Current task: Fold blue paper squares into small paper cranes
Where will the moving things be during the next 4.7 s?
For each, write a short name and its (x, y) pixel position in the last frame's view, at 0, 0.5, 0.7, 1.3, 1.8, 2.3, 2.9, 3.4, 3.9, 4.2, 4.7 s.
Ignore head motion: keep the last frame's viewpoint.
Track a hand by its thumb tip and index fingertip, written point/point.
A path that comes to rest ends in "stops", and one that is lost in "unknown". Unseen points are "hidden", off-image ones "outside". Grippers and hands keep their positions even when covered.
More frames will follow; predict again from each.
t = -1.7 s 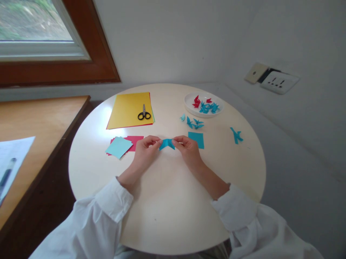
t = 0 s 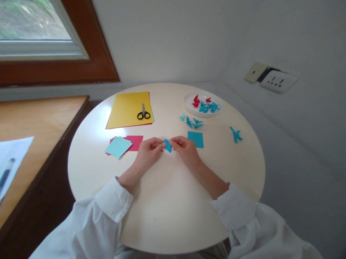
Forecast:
left hand: (167, 144)/(165, 146) (167, 143)/(165, 142) (163, 140)/(161, 140) (166, 141)/(162, 140) (164, 141)/(160, 143) (167, 144)/(165, 143) (166, 145)/(167, 145) (165, 143)/(163, 147) (163, 139)/(161, 143) (162, 139)/(160, 144) (162, 140)/(159, 141)

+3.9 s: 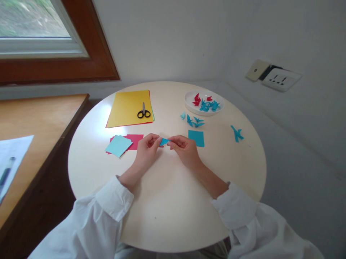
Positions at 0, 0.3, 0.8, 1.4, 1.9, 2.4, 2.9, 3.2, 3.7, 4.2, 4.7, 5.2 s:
left hand: (163, 137)/(162, 142) (162, 138)/(160, 143) (162, 139)/(160, 139) (164, 140)/(159, 138) (163, 139)/(163, 142) (162, 139)/(162, 143) (165, 141)/(164, 145) (164, 139)/(163, 137) (164, 139)/(165, 139) (164, 142)/(166, 137) (165, 146)/(169, 141) (168, 143)/(169, 144)
right hand: (167, 143)/(168, 141) (166, 143)/(168, 144) (166, 142)/(169, 147) (166, 142)/(170, 150) (167, 142)/(171, 149) (166, 144)/(169, 151) (164, 147)/(166, 152) (167, 142)/(169, 148) (170, 140)/(169, 134) (169, 142)/(165, 136) (169, 146)/(168, 139) (167, 144)/(167, 141)

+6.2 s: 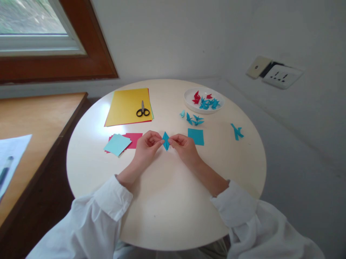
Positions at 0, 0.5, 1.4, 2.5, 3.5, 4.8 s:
left hand: (166, 140)/(160, 140) (164, 140)/(159, 134) (166, 140)/(167, 135) (165, 140)/(165, 141) (172, 148)/(167, 153) (168, 140)/(167, 139)
right hand: (168, 140)/(169, 143) (168, 139)/(170, 143) (168, 140)/(166, 133) (167, 140)/(169, 141) (173, 134)/(175, 138) (170, 138)/(170, 136)

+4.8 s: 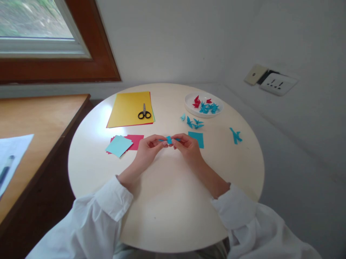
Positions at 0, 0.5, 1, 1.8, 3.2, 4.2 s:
left hand: (169, 142)/(168, 141) (168, 141)/(167, 142) (167, 143)/(167, 142) (166, 143)/(165, 143) (168, 142)/(160, 137) (169, 143)/(167, 143)

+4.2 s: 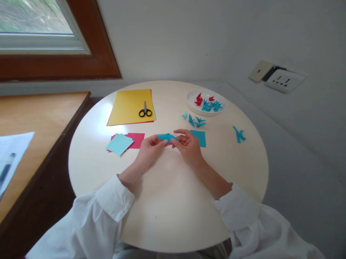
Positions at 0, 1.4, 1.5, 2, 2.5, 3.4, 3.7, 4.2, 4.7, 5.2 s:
partly folded blue paper crane: (168, 137) (169, 144) (169, 143) (166, 144) (166, 145) (166, 141) (167, 139) stops
left hand: (170, 142)/(169, 141) (171, 141)/(164, 133) (172, 141)/(165, 135) (169, 142)/(168, 140) stops
right hand: (170, 139)/(174, 133) (172, 139)/(174, 138) (174, 137)/(176, 135) (167, 146)/(166, 143) (168, 145)/(169, 144) (169, 142)/(172, 143) (171, 140)/(173, 141) (171, 140)/(172, 142) (171, 140)/(172, 142) (169, 141)/(171, 141)

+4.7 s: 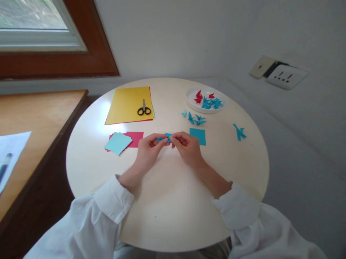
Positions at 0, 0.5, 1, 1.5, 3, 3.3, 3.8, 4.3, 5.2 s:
left hand: (170, 140)/(168, 138) (168, 141)/(167, 140) (168, 141)/(165, 143) (168, 142)/(166, 143) (166, 137)/(163, 135) (165, 136)/(162, 134) (165, 140)/(165, 137) stops
right hand: (171, 138)/(171, 141) (168, 140)/(170, 140) (168, 140)/(171, 141) (167, 140)/(171, 142) (170, 136)/(173, 138) (170, 136)/(178, 132) (166, 138)/(169, 143) (166, 139)/(170, 145) (166, 140)/(167, 146)

